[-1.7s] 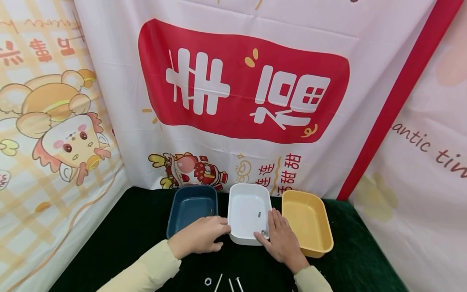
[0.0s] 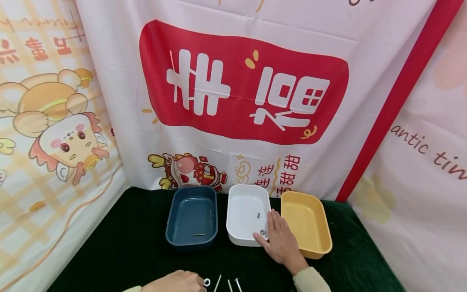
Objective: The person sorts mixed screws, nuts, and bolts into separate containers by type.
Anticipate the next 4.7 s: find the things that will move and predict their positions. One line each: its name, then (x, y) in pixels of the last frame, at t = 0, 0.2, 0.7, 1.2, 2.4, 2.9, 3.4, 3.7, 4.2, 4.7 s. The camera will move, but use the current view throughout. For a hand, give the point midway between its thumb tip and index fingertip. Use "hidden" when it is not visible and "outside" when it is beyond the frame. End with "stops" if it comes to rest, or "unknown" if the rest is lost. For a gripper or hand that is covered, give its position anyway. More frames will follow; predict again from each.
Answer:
silver hex nut: hidden hidden hidden (201, 282) (227, 234) (234, 227) (233, 233) stops
left hand: outside outside outside (202, 283) (225, 236) (233, 228) (232, 224) (226, 227) (220, 243) (209, 264)

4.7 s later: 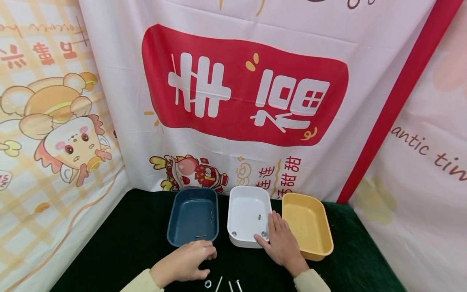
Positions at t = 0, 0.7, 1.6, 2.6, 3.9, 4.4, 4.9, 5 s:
silver hex nut: (208, 284) (208, 284) (209, 282) (227, 247) (242, 221) (234, 219) stops
left hand: (210, 265) (207, 283) (209, 283) (223, 249) (238, 218) (233, 219) (224, 229) (221, 233)

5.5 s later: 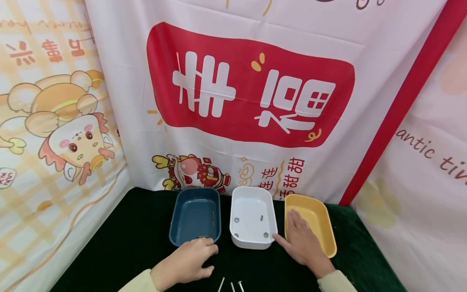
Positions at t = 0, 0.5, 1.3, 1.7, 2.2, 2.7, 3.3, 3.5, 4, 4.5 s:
long silver bolt: (221, 286) (221, 286) (221, 286) (221, 286) (222, 286) (224, 274) (247, 254) (254, 250) (270, 247) (286, 238)
left hand: (214, 262) (208, 288) outside outside (216, 291) (219, 277) (241, 256) (248, 252) (263, 249) (279, 239)
right hand: (277, 222) (311, 229) (314, 236) unknown

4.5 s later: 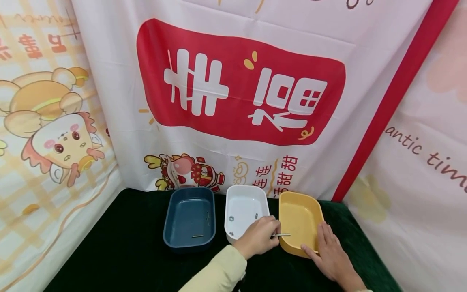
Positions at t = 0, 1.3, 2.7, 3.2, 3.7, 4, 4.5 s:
long silver bolt: (280, 235) (311, 245) stops
left hand: (273, 237) (272, 224) (223, 285) (226, 286) (222, 289) outside outside

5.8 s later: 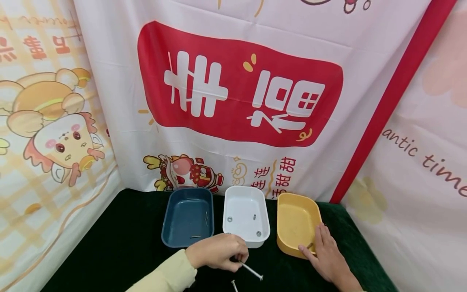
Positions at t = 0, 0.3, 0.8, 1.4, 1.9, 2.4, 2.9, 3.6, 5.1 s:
long silver bolt: (251, 270) (260, 259) (277, 240) (289, 231) (292, 229) (294, 242) hidden hidden hidden
left hand: (238, 264) (247, 253) (262, 239) (274, 231) (279, 232) (283, 229) (272, 228) (247, 258) (230, 284)

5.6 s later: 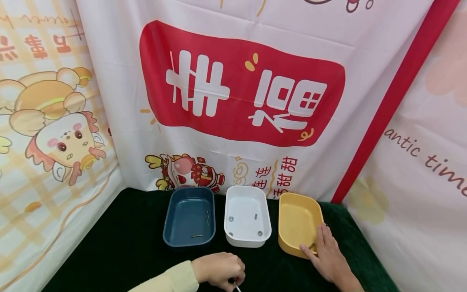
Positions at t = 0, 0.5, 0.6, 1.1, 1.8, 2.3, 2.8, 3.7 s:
long silver bolt: (238, 288) (250, 286) (254, 285) (272, 271) (282, 242) (288, 230) (294, 229) (288, 240)
left hand: (232, 287) (242, 281) (245, 279) (260, 266) (267, 240) (274, 229) (282, 227) (274, 221)

